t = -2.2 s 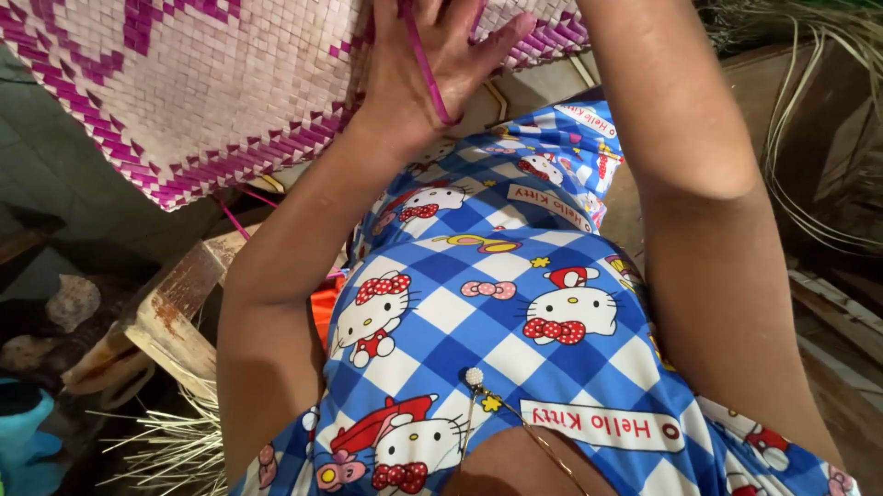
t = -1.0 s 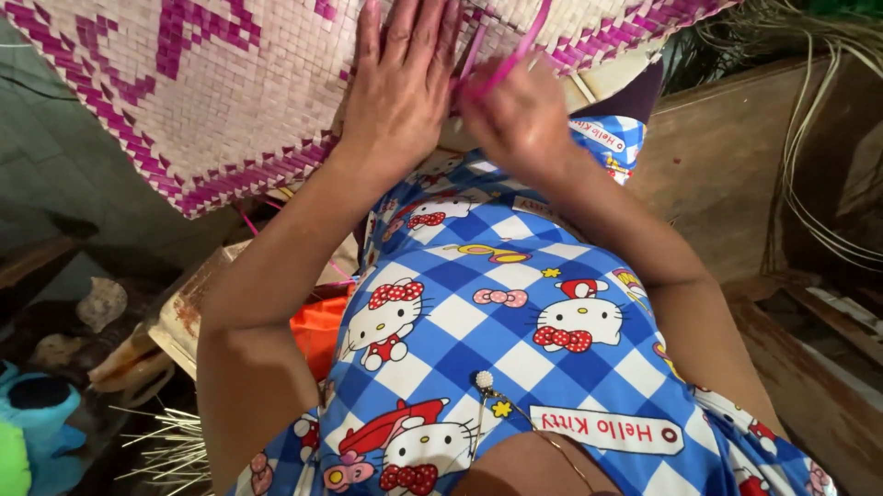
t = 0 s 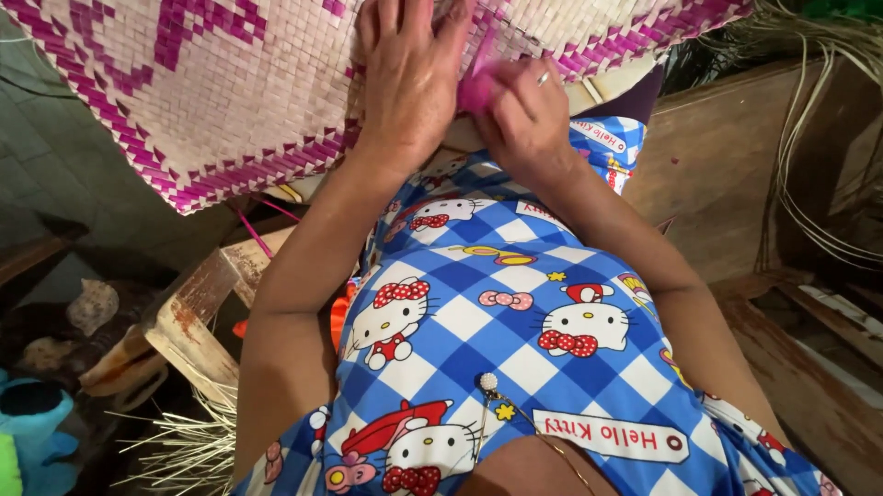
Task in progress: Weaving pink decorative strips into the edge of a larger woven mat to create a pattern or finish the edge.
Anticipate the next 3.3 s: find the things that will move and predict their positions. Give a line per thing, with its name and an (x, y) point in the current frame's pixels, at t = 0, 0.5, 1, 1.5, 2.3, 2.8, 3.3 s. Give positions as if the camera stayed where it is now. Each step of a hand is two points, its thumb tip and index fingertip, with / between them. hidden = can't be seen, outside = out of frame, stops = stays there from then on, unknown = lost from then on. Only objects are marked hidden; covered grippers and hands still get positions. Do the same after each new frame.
cream and magenta woven mat: (304, 83) (303, 81) (305, 79) (308, 78) (312, 71) (315, 68) (318, 66)
long pink weaving strip: (476, 85) (457, 74) (437, 53) (437, 76) (419, 78) stops
left hand: (439, 29)/outside (473, 28)/outside (445, 46)/outside (478, 37)/outside (475, 43)/outside stops
right hand: (470, 96)/(473, 94) (470, 86)/(476, 83) (470, 68)/(473, 58) (462, 96)/(471, 85) (468, 105)/(467, 94) stops

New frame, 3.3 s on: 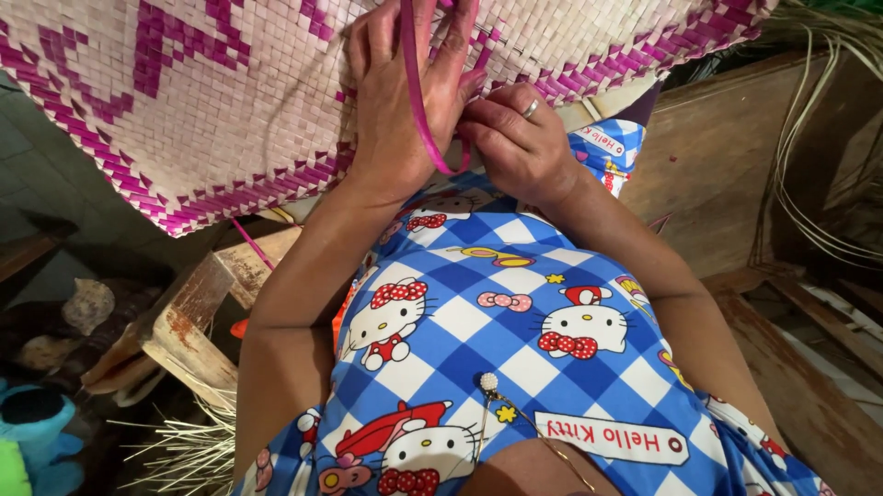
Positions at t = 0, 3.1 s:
cream and magenta woven mat: (304, 92) (259, 123)
long pink weaving strip: (418, 107) (442, 131)
left hand: (471, 67)/outside (425, 55)/(423, 66)
right hand: (457, 138)/(463, 123) (549, 87)/(548, 81)

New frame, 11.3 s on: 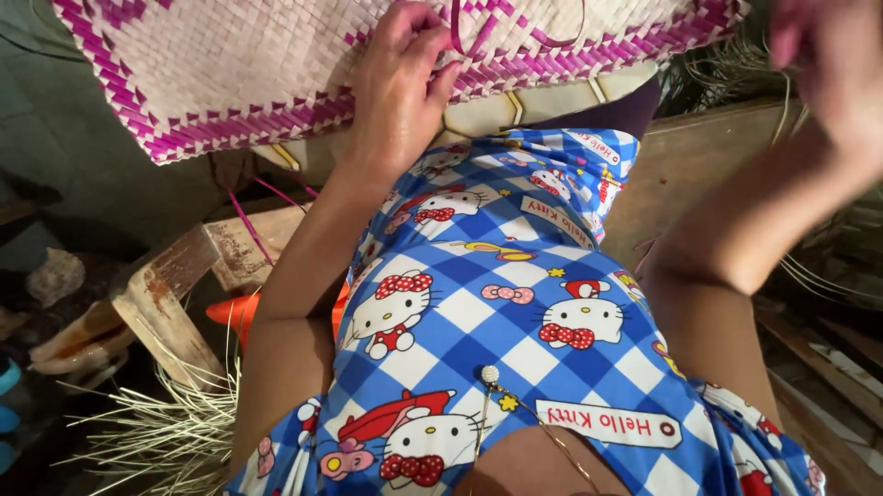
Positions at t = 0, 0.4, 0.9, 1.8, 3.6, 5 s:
long pink weaving strip: (458, 34) (457, 34) (459, 34) (470, 33) (461, 91) (595, 68)
knife with reddish-brown handle: hidden (575, 54) (546, 43) (546, 51) (418, 25) (376, 11)
left hand: (455, 62)/(442, 44) (467, 58)/(449, 45) (468, 52)/(450, 46) (464, 57)/(461, 42) outside (507, 82)/(515, 28)
right hand: (789, 66)/(767, 76) (598, 83)/(599, 51) (558, 63)/(561, 36) (558, 78)/(563, 49) (459, 84)/(464, 42) (621, 65)/(614, 61)

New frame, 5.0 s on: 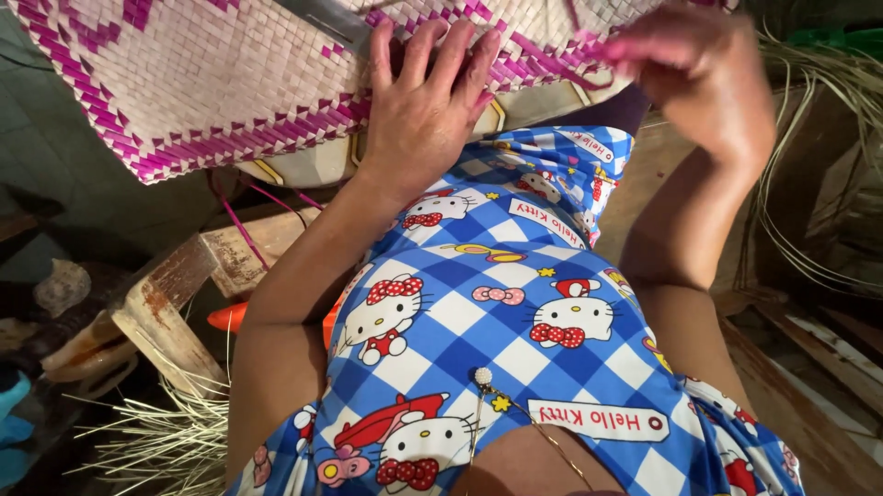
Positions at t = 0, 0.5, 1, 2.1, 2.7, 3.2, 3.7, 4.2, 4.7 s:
cream and magenta woven mat: (310, 72) (302, 63) (296, 64) (295, 83) (291, 85) stops
long pink weaving strip: (579, 69) (634, 59) (678, 51) (486, 95) (536, 76) (515, 22) (587, 45) (550, 42) (571, 41)
thin metal weaving tool: hidden hidden hidden (513, 44) (595, 81) hidden hidden hidden hidden
left hand: (491, 86)/(496, 32) (486, 82)/(485, 53) (485, 78)/(486, 48) (465, 61)/outside (488, 87)/(479, 55) (497, 94)/(493, 61) (495, 84)/(494, 35) (494, 83)/(483, 31) (500, 91)/outside

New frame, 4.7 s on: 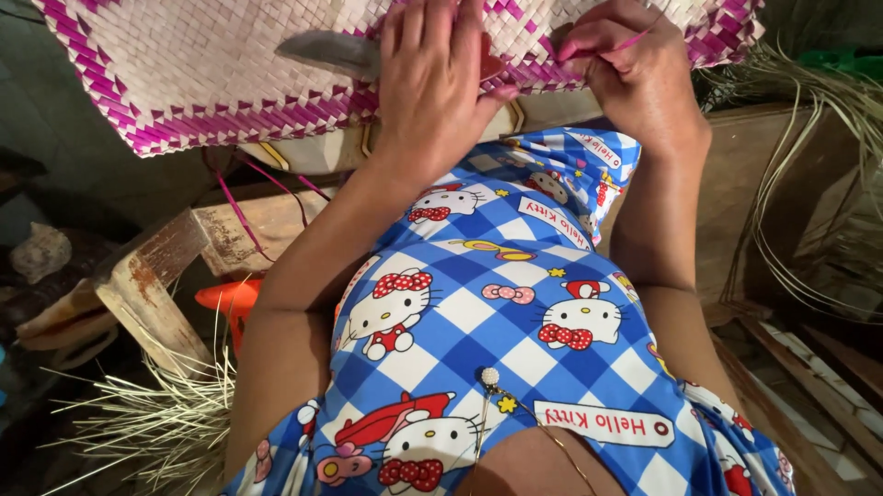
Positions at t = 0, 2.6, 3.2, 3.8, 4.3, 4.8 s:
long pink weaving strip: (600, 48) (633, 60) (636, 61) (622, 74) (636, 65) (632, 75)
left hand: (520, 91)/outside (480, 16)/(482, 5) (472, 26)/(484, 16) (459, 28)/(480, 16) (466, 29)/(482, 17) (474, 50)/(477, 38)
right hand: (563, 43)/(564, 50) (568, 65)/(569, 75) (572, 71)/(570, 77) (568, 78)/(571, 68) (574, 86)/(587, 74) (575, 98)/(592, 73)

